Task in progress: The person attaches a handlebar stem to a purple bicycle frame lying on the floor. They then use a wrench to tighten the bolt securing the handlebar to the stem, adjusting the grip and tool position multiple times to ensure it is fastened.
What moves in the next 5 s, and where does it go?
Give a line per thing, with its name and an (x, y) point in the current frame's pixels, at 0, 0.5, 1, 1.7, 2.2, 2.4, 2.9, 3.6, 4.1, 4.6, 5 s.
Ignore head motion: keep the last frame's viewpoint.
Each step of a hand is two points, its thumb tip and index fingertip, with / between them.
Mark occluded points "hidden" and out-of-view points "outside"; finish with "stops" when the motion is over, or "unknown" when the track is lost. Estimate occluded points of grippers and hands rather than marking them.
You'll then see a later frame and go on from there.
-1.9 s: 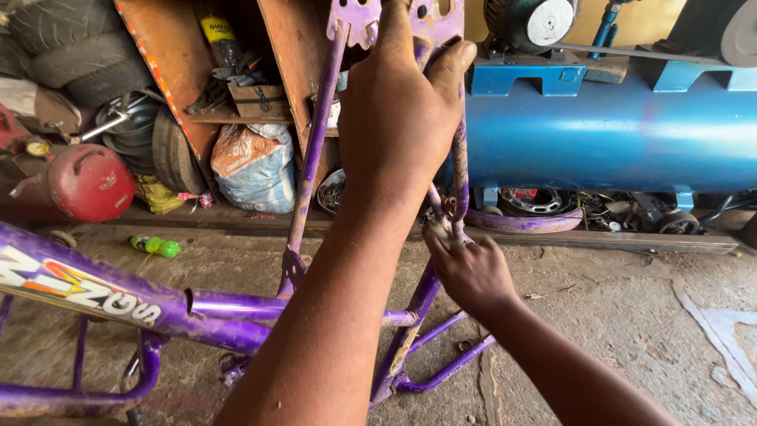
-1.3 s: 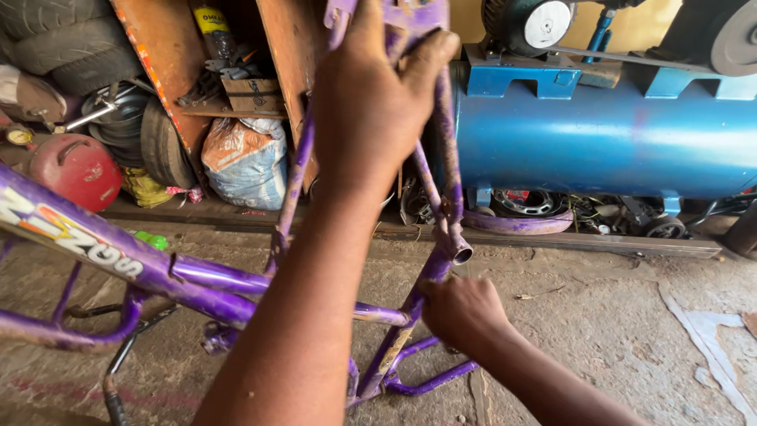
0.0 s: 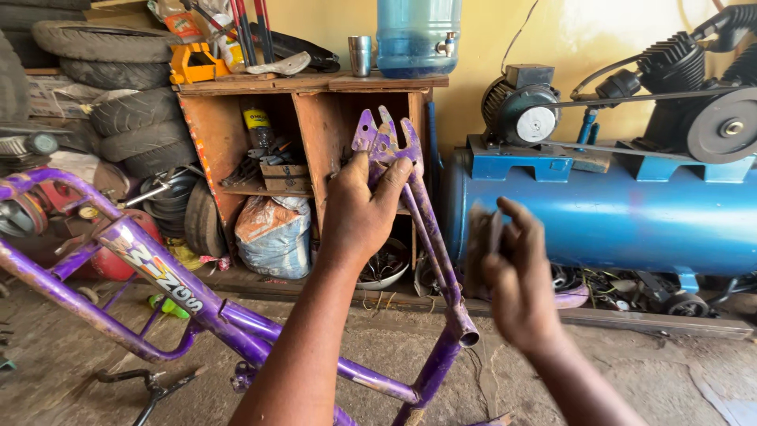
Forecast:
purple bicycle frame: (361, 375) (351, 366) (356, 359) (329, 384) (286, 345) (290, 343) (272, 380) (261, 399) (265, 372) (253, 363) (238, 365)
wire brush: (480, 248) (427, 184) (426, 167) (469, 285) (339, 353) (322, 333) (255, 332) (300, 400) hidden hidden hidden
left hand: (407, 162)/(399, 174) (404, 160)/(388, 175) (391, 153)/(393, 166) (348, 181)/(337, 180) (210, 198)/(150, 159) (185, 213)/(136, 174) (153, 236)/(110, 189) (150, 262)/(96, 229) (210, 307)/(204, 300) (298, 290)/(327, 306) (259, 316)/(265, 309)
right hand: (497, 262)/(499, 216) (427, 206)/(435, 169) (423, 188)/(437, 157) (483, 262)/(463, 269) (348, 327)/(341, 306) (325, 316)/(323, 298) (246, 320)/(226, 299) (307, 398)/(303, 367) outside/(401, 410) outside/(412, 422) (341, 367)/(360, 364)

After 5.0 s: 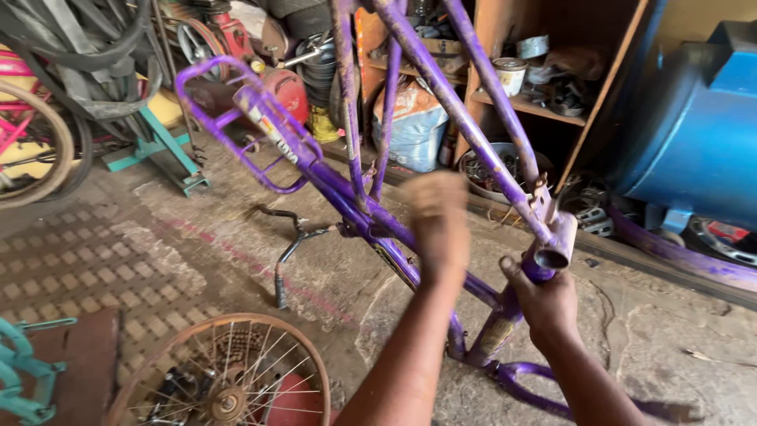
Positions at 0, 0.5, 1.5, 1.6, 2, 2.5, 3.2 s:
purple bicycle frame: (396, 231) (421, 244) (644, 268) (663, 265) (695, 310) (672, 341) (674, 339)
left hand: (445, 186)/(445, 181) (386, 211)/(370, 220) (450, 312)/(449, 266) (477, 293)/(459, 253) (497, 275)/(463, 238) (487, 312)/(469, 277) (489, 319)/(475, 283)
right hand: (503, 266)/(521, 270) (501, 274)/(547, 265) outside outside outside/(739, 339) (741, 369)/(717, 357) (534, 270)/(536, 243)

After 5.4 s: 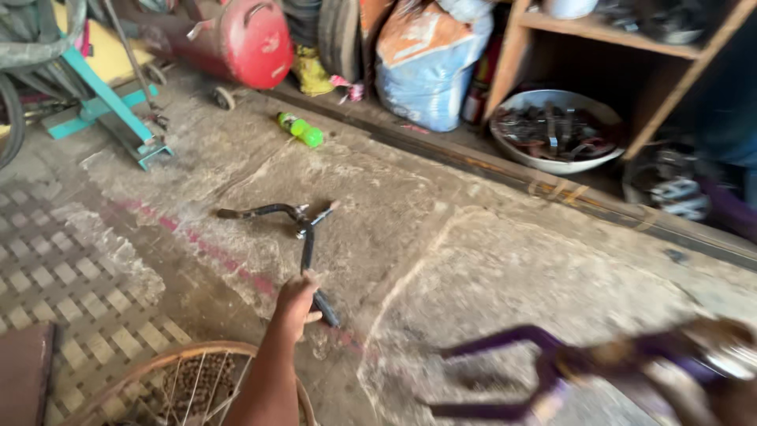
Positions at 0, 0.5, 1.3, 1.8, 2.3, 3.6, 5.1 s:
purple bicycle frame: hidden (662, 350) outside outside hidden hidden hidden
black handlebar with stem: (306, 225) (309, 224) (339, 224) (380, 216) hidden hidden outside
left hand: (315, 281)/(315, 283) (337, 299)/(321, 293) (378, 279)/(370, 279) (397, 233)/(389, 225) unknown

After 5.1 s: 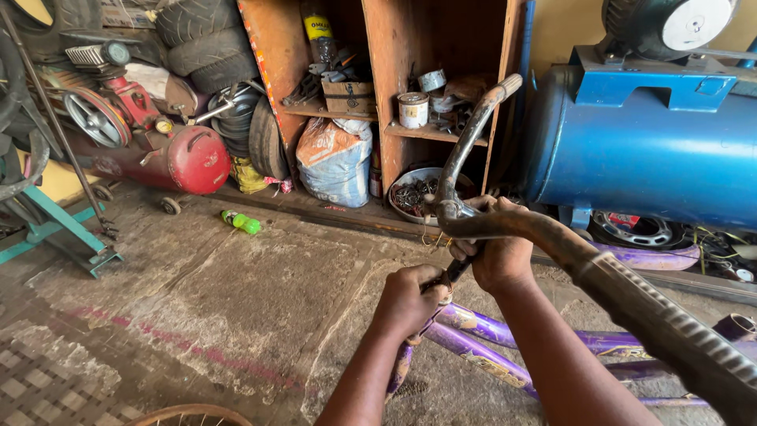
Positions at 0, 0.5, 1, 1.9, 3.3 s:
purple bicycle frame: (591, 351) (560, 382) stops
black handlebar with stem: (455, 219) (440, 232) (444, 252) (417, 281) (427, 268)
left hand: (443, 289)/(439, 271) (408, 221)/(398, 207) (434, 244)/(425, 220) (412, 260)/(414, 264) (412, 241)/(415, 244)
right hand: (498, 196)/(468, 210) (474, 217)/(466, 209) (464, 163)/(470, 122) (451, 278)/(454, 259) (460, 257)/(463, 258)

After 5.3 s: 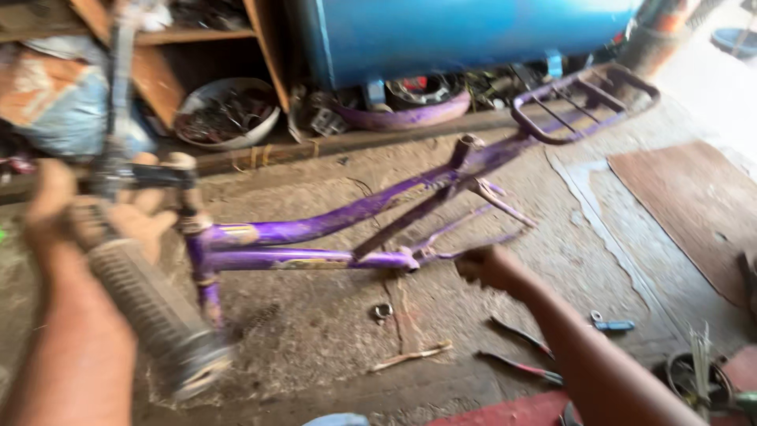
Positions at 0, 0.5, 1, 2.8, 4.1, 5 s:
black handlebar with stem: (109, 183) (116, 180) (123, 177) hidden (85, 222) (137, 224)
steel combination wrench: hidden (674, 394) (674, 394) outside outside outside
right hand: (460, 267)/(458, 265) (522, 331)/(531, 318) (530, 336)/(529, 330) (602, 424)/(602, 424) (132, 182)/(136, 199) (138, 181)/(161, 203)

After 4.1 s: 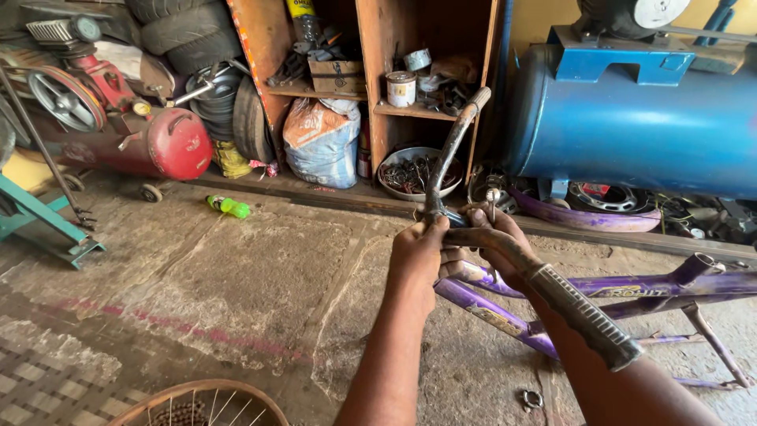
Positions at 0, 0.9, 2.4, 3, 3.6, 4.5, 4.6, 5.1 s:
purple bicycle frame: (597, 293) (577, 293) (645, 276) stops
black handlebar with stem: (440, 225) (437, 236) (468, 201) (470, 198) (468, 198) (464, 196) stops
steel combination wrench: (492, 204) (476, 196) (573, 160) (555, 186) (544, 168) (580, 181) (538, 185) (570, 179)
left hand: (440, 217)/(448, 229) (432, 308)/(410, 288) (463, 199)/(463, 206) (465, 200)/(469, 206) stops
right hand: (474, 209)/(462, 220) (455, 208)/(453, 227) (590, 127)/(565, 128) (540, 181)/(530, 183) (490, 198)/(497, 193) (501, 205)/(486, 186) (496, 208)/(487, 189) (501, 190)/(491, 188)

